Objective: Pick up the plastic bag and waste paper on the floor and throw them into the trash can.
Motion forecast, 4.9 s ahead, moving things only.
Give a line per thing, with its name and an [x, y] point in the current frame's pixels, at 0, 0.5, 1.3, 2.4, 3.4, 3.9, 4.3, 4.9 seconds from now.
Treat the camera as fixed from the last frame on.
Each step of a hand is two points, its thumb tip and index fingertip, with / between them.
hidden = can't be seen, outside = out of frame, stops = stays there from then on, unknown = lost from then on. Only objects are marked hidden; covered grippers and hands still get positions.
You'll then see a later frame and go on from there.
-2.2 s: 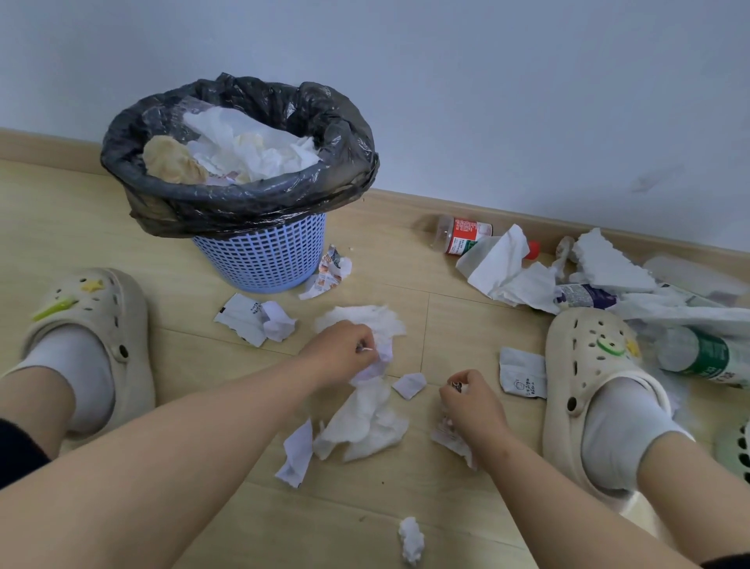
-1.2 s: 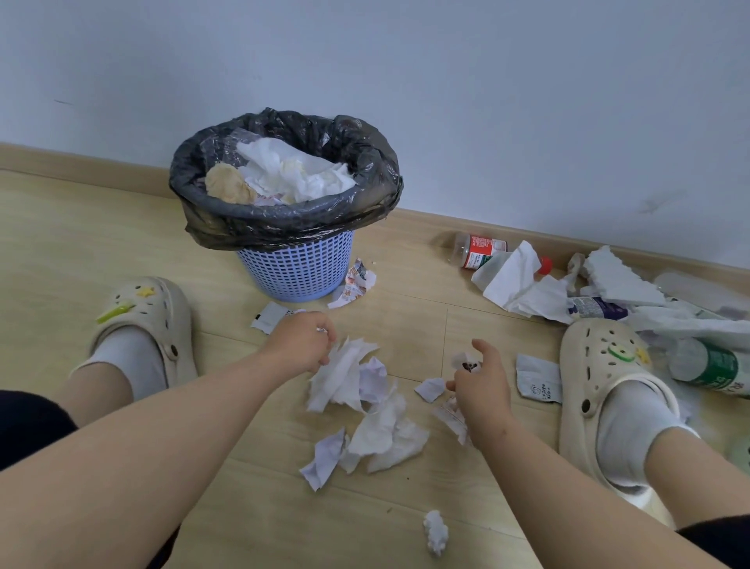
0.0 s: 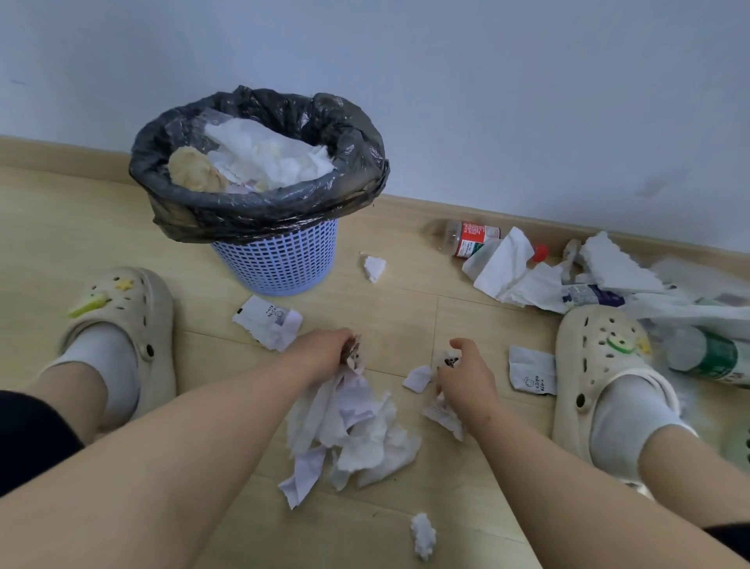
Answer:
crumpled white paper with black print: [445, 405] [418, 315] [287, 92] [327, 172] [350, 185] stops
white tissue with lilac paper: [328, 408] [328, 408] [328, 408] [328, 408] [328, 408] [328, 439] [333, 489] [325, 514]
large white tissue: [377, 446] [377, 446] [377, 446] [377, 446] [377, 446] [377, 446] [359, 530] [366, 549]
colorful printed wrapper: [353, 353] [347, 261] [188, 57] [278, 189] [282, 211] stops
left hand: [341, 353]/[344, 347] [353, 253]/[312, 281] [191, 73]/[175, 25] [272, 193]/[271, 172] [306, 372]/[317, 335] [295, 426]/[323, 389] [320, 437]/[326, 425] [322, 435]/[330, 436]
right hand: [445, 365]/[448, 340] [429, 265]/[406, 264] [313, 50]/[312, 57] [347, 212]/[332, 205] [422, 377]/[395, 339] [394, 419]/[374, 391] [387, 457]/[382, 451] [388, 445]/[380, 439]

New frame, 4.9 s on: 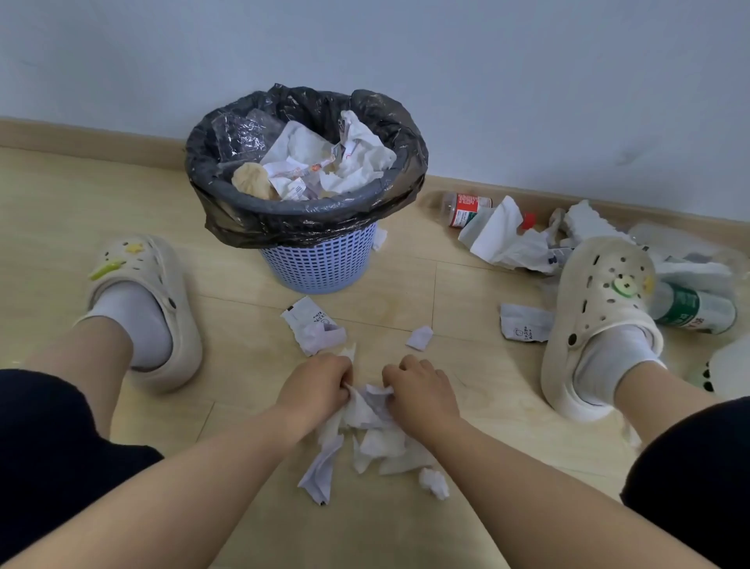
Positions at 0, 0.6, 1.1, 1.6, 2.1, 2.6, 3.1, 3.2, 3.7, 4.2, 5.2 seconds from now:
white tissue with lilac paper: [361, 404] [352, 370] [348, 373] [327, 410] [361, 403] [342, 381] [335, 361] [331, 356] [321, 337] [327, 365] [276, 167]
large white tissue: [389, 446] [397, 415] [396, 411] [377, 411] [449, 421] [464, 514] [437, 501] [432, 474] [430, 397] [426, 413] [424, 202]
folded lilac paper scrap: [321, 472] [321, 472] [321, 472] [321, 472] [319, 474] [352, 403] [344, 388] hidden hidden hidden hidden
small white wad: [434, 482] [434, 482] [434, 482] [434, 482] [434, 482] [432, 483] [410, 456] [414, 423] [440, 352] [414, 367] hidden
small square paper scrap: [420, 338] [420, 338] [420, 338] [420, 338] [420, 338] [420, 338] [420, 338] [420, 338] [420, 338] [402, 378] hidden
crumpled lilac paper scrap: [323, 338] [323, 338] [323, 338] [323, 338] [323, 338] [323, 338] [323, 338] [323, 338] [332, 335] [327, 363] [275, 127]
white printed sachet: [305, 317] [305, 317] [305, 317] [305, 317] [305, 317] [305, 317] [305, 317] [305, 317] [305, 317] [320, 332] [332, 343]
left hand: [339, 380]/[345, 381] [308, 358]/[326, 358] [357, 338]/[342, 355] [350, 382]/[352, 356] [328, 467]/[347, 430] [348, 374]/[338, 390] [324, 352]/[324, 335] [324, 353]/[321, 334] [324, 336]/[325, 307] [325, 361]/[329, 350] [278, 113]/[261, 123]
right hand: [397, 385]/[389, 381] [431, 353]/[424, 354] [445, 339]/[435, 358] [392, 393]/[400, 397] [435, 388]/[450, 402] [416, 465]/[420, 434] [406, 451]/[415, 438] [411, 423]/[421, 412] [430, 350]/[435, 353] [409, 365]/[410, 363] [407, 152]/[402, 152]

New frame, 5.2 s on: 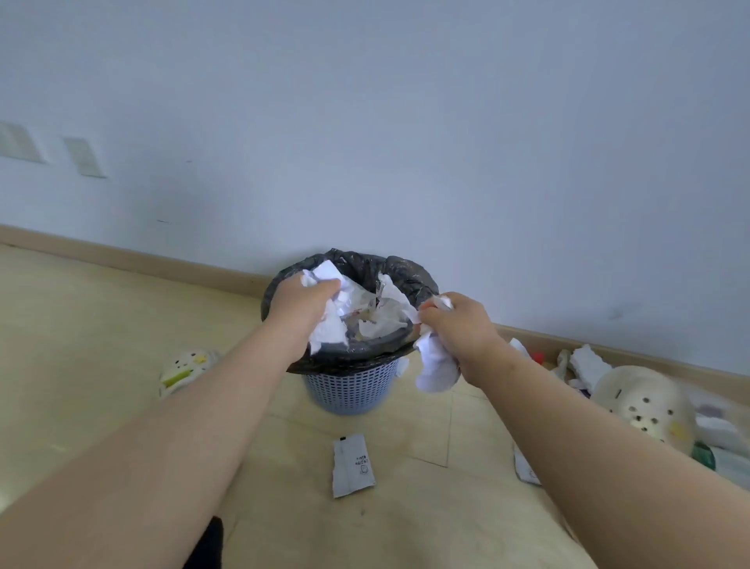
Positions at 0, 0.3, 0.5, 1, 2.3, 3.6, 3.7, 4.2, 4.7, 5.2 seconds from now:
white tissue with lilac paper: [328, 314] [330, 298] [308, 295] [324, 286] [343, 296] stops
large white tissue: [435, 355] [412, 317] [388, 303] [347, 318] [358, 317] [331, 320] stops
crumpled lilac paper scrap: [327, 275] [321, 258] [300, 260] hidden hidden hidden hidden hidden hidden hidden
white printed sachet: [352, 466] [352, 466] [352, 466] [352, 466] [352, 466] [372, 454] [374, 455] [401, 463] [375, 458] [372, 462]
white printed sachet: [525, 467] [525, 467] [525, 467] [525, 467] [525, 467] [525, 467] [525, 467] [525, 467] [452, 452] [450, 457]
left hand: [337, 286]/[326, 294] [333, 275]/[325, 279] [311, 283]/[311, 281] [333, 283]/[307, 247] [336, 302]/[336, 288] [378, 469]/[378, 449] [373, 467]/[375, 453] [391, 461]/[408, 452] [366, 450]/[377, 434] [364, 449]/[371, 439]
right hand: [424, 316]/[420, 316] [414, 286]/[419, 287] [395, 274]/[395, 273] [347, 288]/[366, 266] [368, 295]/[377, 277] [476, 487]/[470, 464] [477, 485]/[466, 473] [506, 463]/[497, 448] [434, 472]/[432, 440] [468, 487]/[463, 475]

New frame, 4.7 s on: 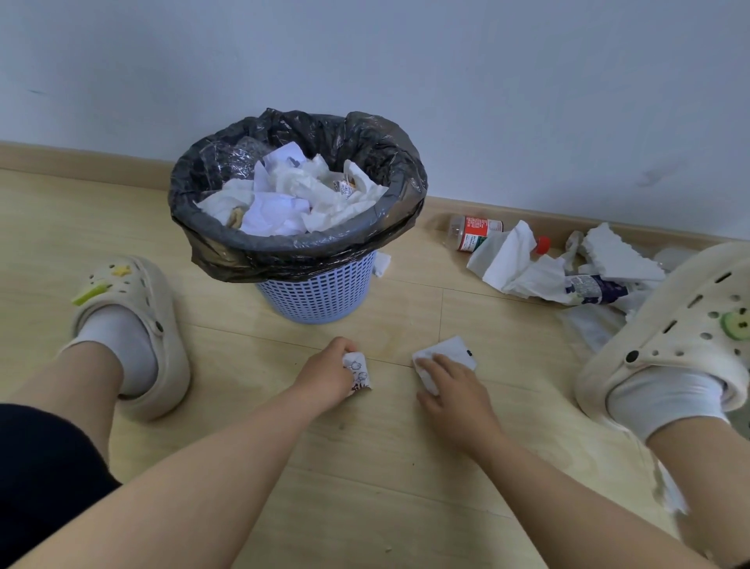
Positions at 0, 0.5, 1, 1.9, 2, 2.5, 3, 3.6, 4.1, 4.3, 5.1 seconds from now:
white printed sachet: [355, 371] [353, 374] [353, 376] [337, 250] [286, 179] [303, 200] [316, 194] hidden hidden hidden hidden
white printed sachet: [444, 360] [441, 364] [435, 360] [444, 209] [416, 150] [322, 215] [349, 184] stops
bunch of tissue and orange-printed paper: hidden hidden hidden hidden hidden hidden hidden hidden [692, 491] [672, 483] [620, 440]
left hand: [343, 364]/[356, 344] [341, 363]/[349, 350] [343, 367]/[352, 356] [328, 249]/[338, 236] [270, 175]/[285, 147] [279, 197]/[296, 191] [317, 126]/[326, 80] [612, 317]/[636, 314] [665, 452]/[672, 442] [646, 461]/[653, 440] [587, 428]/[581, 428]
right hand: [423, 381]/[420, 346] [462, 393]/[456, 379] [449, 367]/[453, 332] [450, 229]/[458, 238] [424, 170]/[436, 173] [345, 201]/[343, 193] [395, 168]/[397, 153] [645, 383]/[632, 388] [727, 528]/[724, 483] [696, 504]/[696, 476] [669, 486]/[638, 426]

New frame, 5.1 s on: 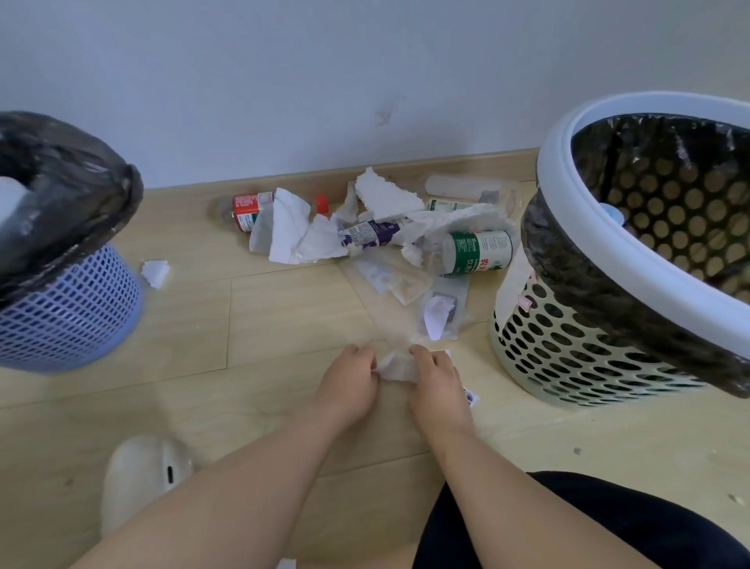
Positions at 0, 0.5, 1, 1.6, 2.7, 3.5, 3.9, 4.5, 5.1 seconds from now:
bunch of tissue and orange-printed paper: [398, 366] [380, 385] [362, 358] [288, 327] [269, 318] [268, 315] [256, 301] [269, 286] [245, 314]
lilac paper piece: [438, 316] [438, 316] [438, 316] hidden hidden [308, 319] [291, 314] [302, 299] [270, 319]
clear plastic bag: [389, 299] [389, 299] [389, 299] [329, 304] [331, 374] [256, 377] stops
snack packet with black label: [448, 303] [448, 303] [448, 303] [376, 315] [354, 327] [317, 376] stops
long white tissue: [451, 221] [451, 221] [451, 221] [451, 221] [451, 221] [451, 221] [451, 221] [393, 279] [342, 356]
purple and white carton: [370, 233] [370, 233] [370, 233] [370, 233] [370, 233] [370, 233] [370, 233] [343, 264] [323, 306]
white foam piece: [386, 195] [386, 195] [386, 195] [386, 195] [386, 195] [386, 195] [386, 195] [331, 224] [298, 272]
folded white paper towel: [293, 230] [293, 230] [293, 230] [293, 230] [293, 230] [293, 230] [293, 230] [258, 240] [216, 271]
flat white foam sheet: hidden hidden hidden hidden hidden hidden hidden [438, 232] [427, 349]
left hand: [370, 367]/[370, 368] [343, 375]/[350, 382] [363, 352]/[363, 353] [284, 328]/[282, 332] [253, 320]/[257, 325] [283, 316]/[287, 317] [275, 307]/[263, 306] [282, 292]/[279, 282] [257, 326]/[257, 324]
right hand: [435, 390]/[413, 348] [407, 369]/[403, 332] [381, 346]/[387, 344] [353, 349]/[357, 327] [368, 322]/[373, 292] [301, 314]/[303, 314] [348, 256]/[346, 255] [326, 244]/[348, 219] [320, 314]/[331, 264]

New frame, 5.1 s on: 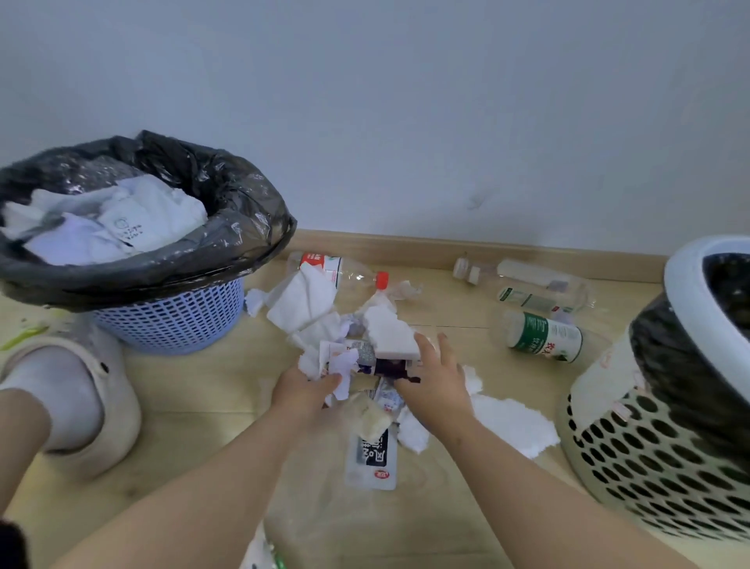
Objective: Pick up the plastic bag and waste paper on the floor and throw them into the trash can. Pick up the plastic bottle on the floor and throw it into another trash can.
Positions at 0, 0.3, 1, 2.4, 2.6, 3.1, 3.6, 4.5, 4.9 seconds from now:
bunch of tissue and orange-printed paper: [334, 364] [348, 402] [325, 405] [100, 123] [132, 179] [165, 200] [127, 192] stops
lilac paper piece: [342, 370] [368, 401] [346, 402] [349, 415] stops
long white tissue: [415, 425] [415, 419] [425, 409] [167, 127] [155, 207] [185, 200] [193, 201] stops
purple and white carton: [384, 364] [381, 360] [381, 360] [381, 360] [381, 360] [381, 360] [381, 360] [381, 360] [402, 362]
white foam piece: [390, 332] [395, 341] [395, 341] [395, 341] [395, 341] [395, 341] [395, 341] [395, 341] [385, 318]
left hand: [337, 376]/[336, 374] [359, 416]/[352, 412] [330, 415]/[307, 428] [93, 132]/[91, 131] [104, 183]/[108, 184] [155, 226]/[150, 232] [187, 262]/[196, 216] [349, 440]/[338, 387] [360, 370]/[364, 333]
right hand: [402, 377]/[417, 330] [415, 403]/[417, 389] [448, 424]/[448, 372] [208, 123]/[198, 123] [174, 191]/[174, 196] [170, 212]/[173, 218] [277, 285]/[268, 274] [419, 419]/[418, 386] [445, 373]/[443, 352]

